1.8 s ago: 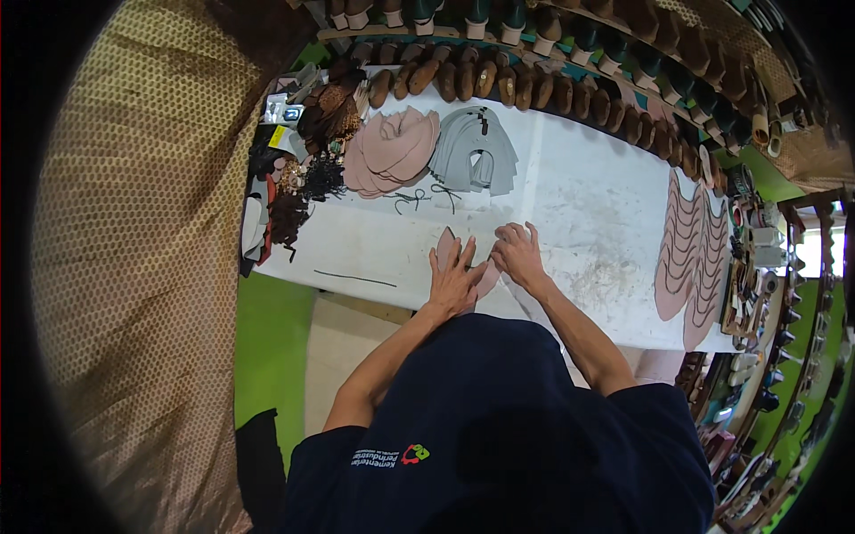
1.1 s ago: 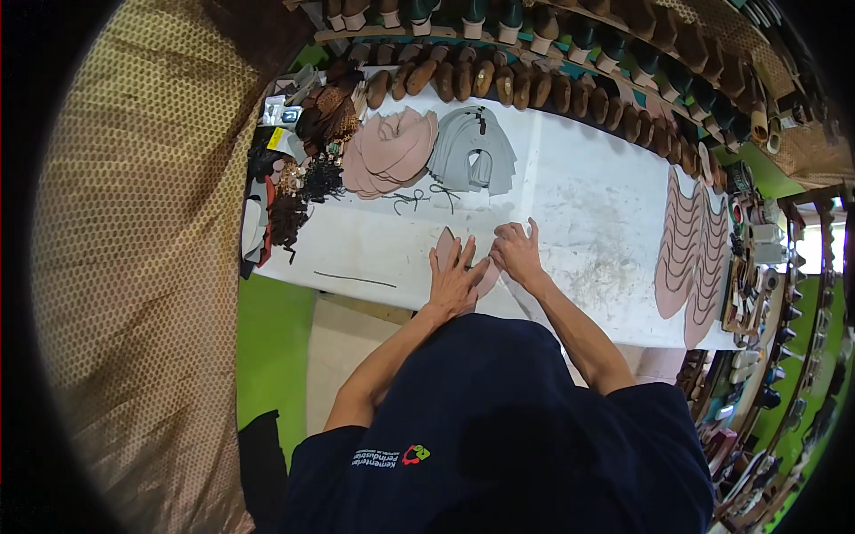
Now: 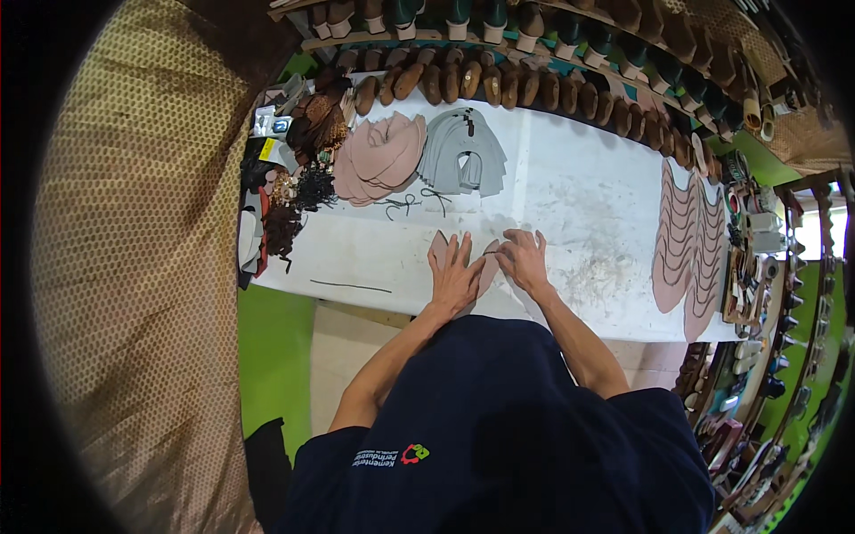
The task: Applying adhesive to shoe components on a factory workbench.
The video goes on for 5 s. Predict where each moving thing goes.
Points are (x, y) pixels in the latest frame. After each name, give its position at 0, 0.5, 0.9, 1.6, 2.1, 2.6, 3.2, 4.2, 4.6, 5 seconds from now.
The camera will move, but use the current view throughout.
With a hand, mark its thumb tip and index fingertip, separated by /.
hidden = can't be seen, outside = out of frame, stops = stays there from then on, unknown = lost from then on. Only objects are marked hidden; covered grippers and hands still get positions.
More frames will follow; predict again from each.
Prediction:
left hand: (479, 274)/(484, 257) (479, 274)/(486, 254) (479, 273)/(487, 251) (476, 275)/(487, 249) (479, 276)/(488, 248) (477, 277)/(484, 247) (452, 283)/(453, 259) (464, 291)/(470, 269) (464, 292)/(471, 267) (450, 272)/(443, 242)
right hand: (497, 256)/(501, 251) (494, 246)/(497, 243) (493, 245)/(496, 242) (495, 245)/(502, 243) (497, 242)/(500, 239) (499, 241)/(504, 237) (494, 264)/(488, 246) (487, 276)/(480, 265) (486, 278)/(478, 268) (483, 282)/(474, 270)

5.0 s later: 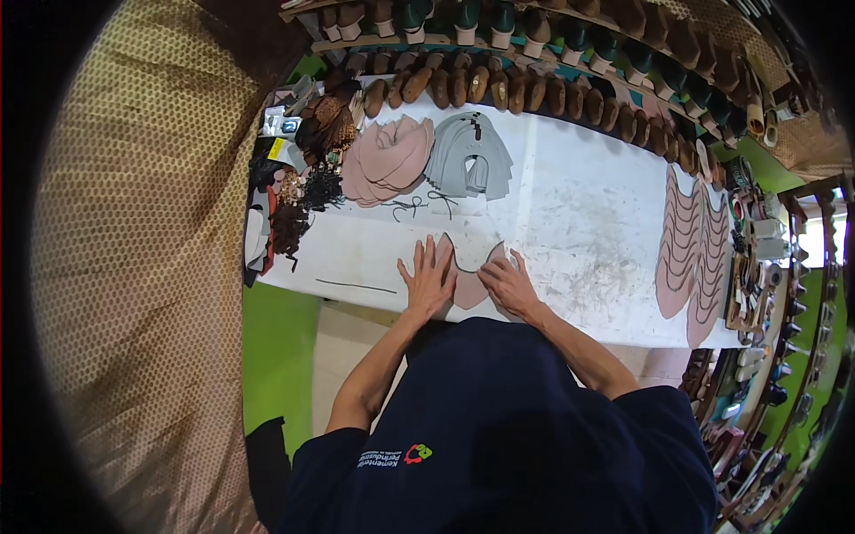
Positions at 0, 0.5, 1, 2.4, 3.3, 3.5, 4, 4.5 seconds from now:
left hand: (456, 275)/(449, 245) (465, 276)/(461, 248) (470, 290)/(480, 271) (471, 289)/(475, 271) (471, 290)/(478, 271) (471, 290)/(478, 270) (468, 290)/(464, 265) (469, 296)/(471, 274)

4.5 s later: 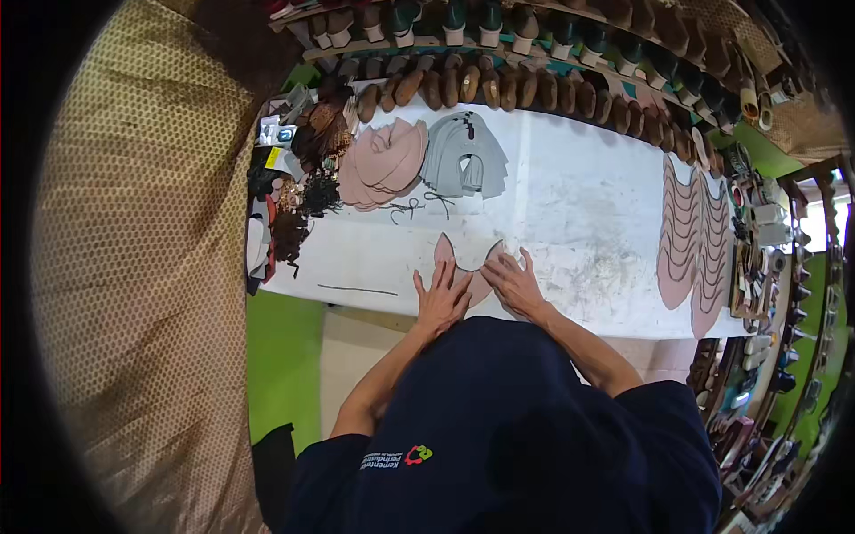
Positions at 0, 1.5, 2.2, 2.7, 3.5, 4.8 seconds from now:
pink shoe upper with dark trim: (474, 286) (474, 286) (474, 286) (474, 293) (562, 346) (685, 315)
left hand: (469, 296)/(471, 273) (462, 267)/(449, 238) (445, 267)/(430, 252) (443, 261)/(436, 262) (505, 307)/(496, 302) (637, 283)/(631, 280)
right hand: (494, 283)/(484, 269) (484, 264)/(493, 247) (496, 269)/(508, 260) (497, 259)/(503, 261) (570, 298)/(574, 294) (685, 295)/(685, 292)

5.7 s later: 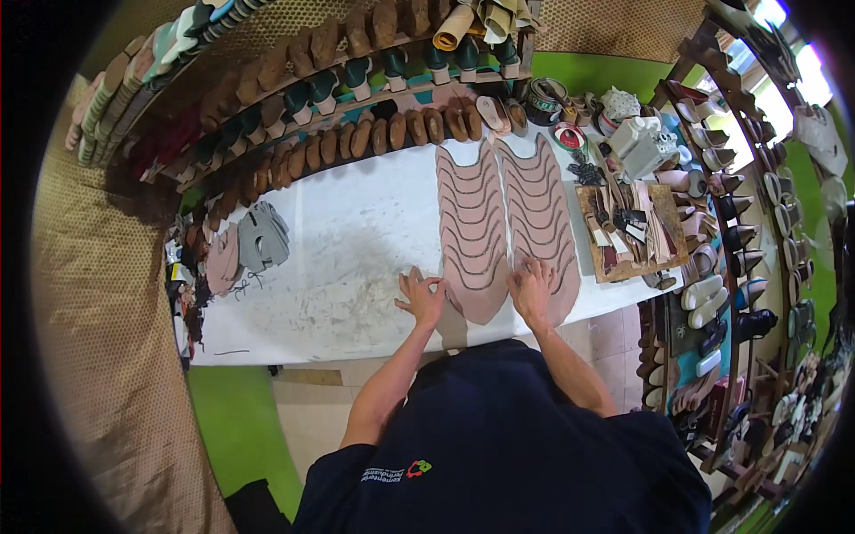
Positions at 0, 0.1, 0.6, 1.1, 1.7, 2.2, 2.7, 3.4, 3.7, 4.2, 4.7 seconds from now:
plain pink shoe upper: hidden hidden hidden hidden hidden hidden hidden (227, 263) (227, 263) (225, 260) (211, 236)
left hand: (446, 284)/(442, 284) (446, 285)/(442, 284) (464, 301)/(451, 275) (470, 305)/(451, 275) (386, 340)/(355, 320) (305, 380)/(276, 367) (271, 377)/(246, 369) (235, 337)/(219, 321) (238, 312)/(227, 295) (243, 303)/(238, 289) (248, 283)/(244, 267)
right hand: (512, 279)/(515, 277) (512, 278)/(515, 277) (494, 295)/(498, 273) (492, 295)/(500, 270) (400, 323)/(399, 310) (312, 356)/(312, 349) (258, 318)/(259, 312) (234, 275)/(235, 271) (234, 276)/(236, 272) (228, 266)/(231, 261) (214, 223)/(216, 219)

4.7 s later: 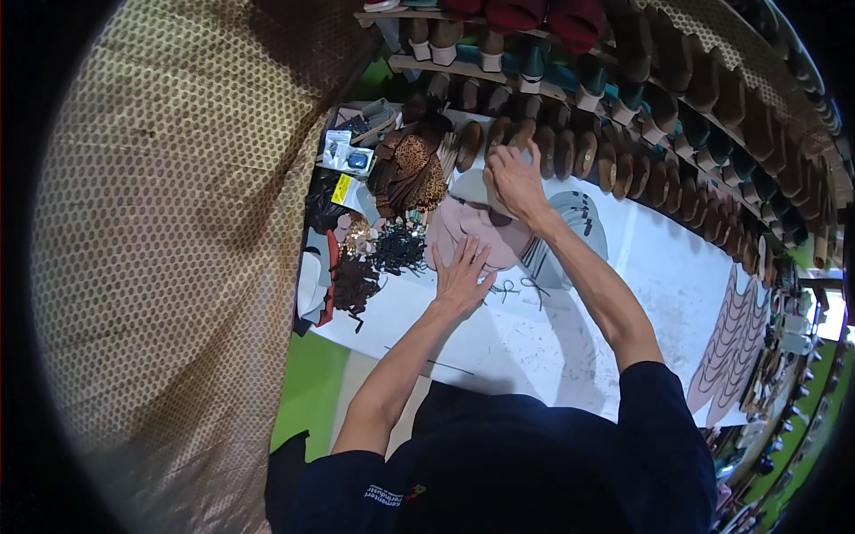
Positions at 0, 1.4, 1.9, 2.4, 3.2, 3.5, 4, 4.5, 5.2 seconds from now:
plain pink shoe upper: (481, 191) (536, 367) stops
thin dark trim cord: (434, 362) (434, 362) (434, 362) (428, 358) (505, 368) (542, 372) (552, 375) stops
right hand: (488, 170)/(492, 164) (536, 384)/(539, 379) (484, 376)/(488, 370) (472, 366)/(475, 361) (547, 380)/(551, 377) (573, 388)/(574, 388) (574, 396)/(581, 392) (524, 348)/(529, 343) (529, 341)/(533, 339)

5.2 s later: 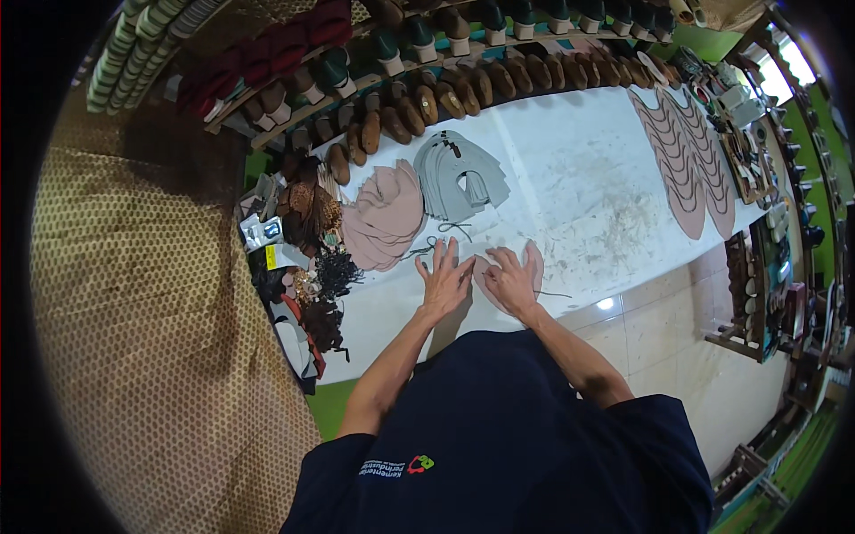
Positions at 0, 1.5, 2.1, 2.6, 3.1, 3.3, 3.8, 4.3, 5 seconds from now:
right hand: (487, 276)/(490, 273) (483, 258)/(485, 255) (482, 260)/(485, 256) (481, 259)/(486, 255) (498, 265)/(500, 260) (498, 264)/(501, 261) (497, 266)/(500, 264) stops

